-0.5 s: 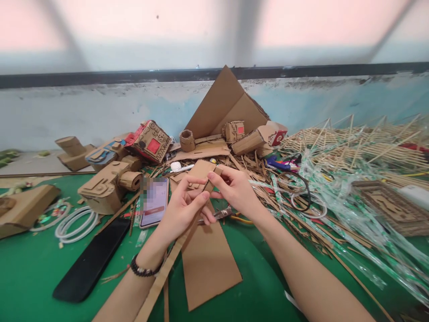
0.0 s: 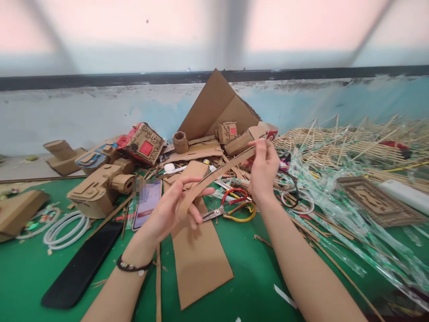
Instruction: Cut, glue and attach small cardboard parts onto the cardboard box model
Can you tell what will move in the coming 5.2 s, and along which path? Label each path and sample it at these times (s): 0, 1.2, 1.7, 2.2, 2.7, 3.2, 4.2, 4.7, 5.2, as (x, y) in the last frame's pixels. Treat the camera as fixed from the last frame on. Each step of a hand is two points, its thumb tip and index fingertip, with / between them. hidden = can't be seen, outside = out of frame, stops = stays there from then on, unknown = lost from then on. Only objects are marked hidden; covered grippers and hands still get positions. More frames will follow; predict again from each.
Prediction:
long narrow cardboard strip: (213, 177) (201, 212) (201, 179) (193, 212) (216, 189) (206, 161) (166, 183) (175, 179) (190, 175)
left hand: (188, 185)/(199, 181) (196, 194)/(191, 204) (186, 187)/(195, 181) (195, 188)/(195, 173) (215, 208)/(212, 187) (209, 196)/(201, 175) (159, 174)/(164, 171) (174, 176)/(172, 165) (188, 185)/(186, 178)
right hand: (251, 143)/(244, 153) (192, 185)/(192, 193) (211, 162)/(213, 163) (196, 183)/(190, 167) (225, 163)/(229, 144) (181, 209)/(169, 175) (178, 209)/(178, 175) (181, 210)/(182, 188) (190, 195)/(188, 175)

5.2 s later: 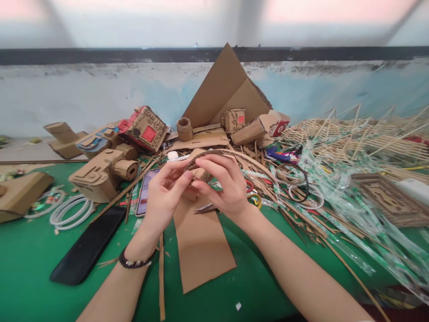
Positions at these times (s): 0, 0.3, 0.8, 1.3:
long narrow cardboard strip: (195, 162) (191, 166) (208, 175) (206, 171)
left hand: (192, 173)/(191, 165) (191, 170)/(182, 173) (206, 180)/(200, 180) (195, 175)/(194, 178)
right hand: (195, 184)/(194, 161) (205, 180)/(209, 154) (200, 173)/(201, 175) (200, 172)/(200, 172)

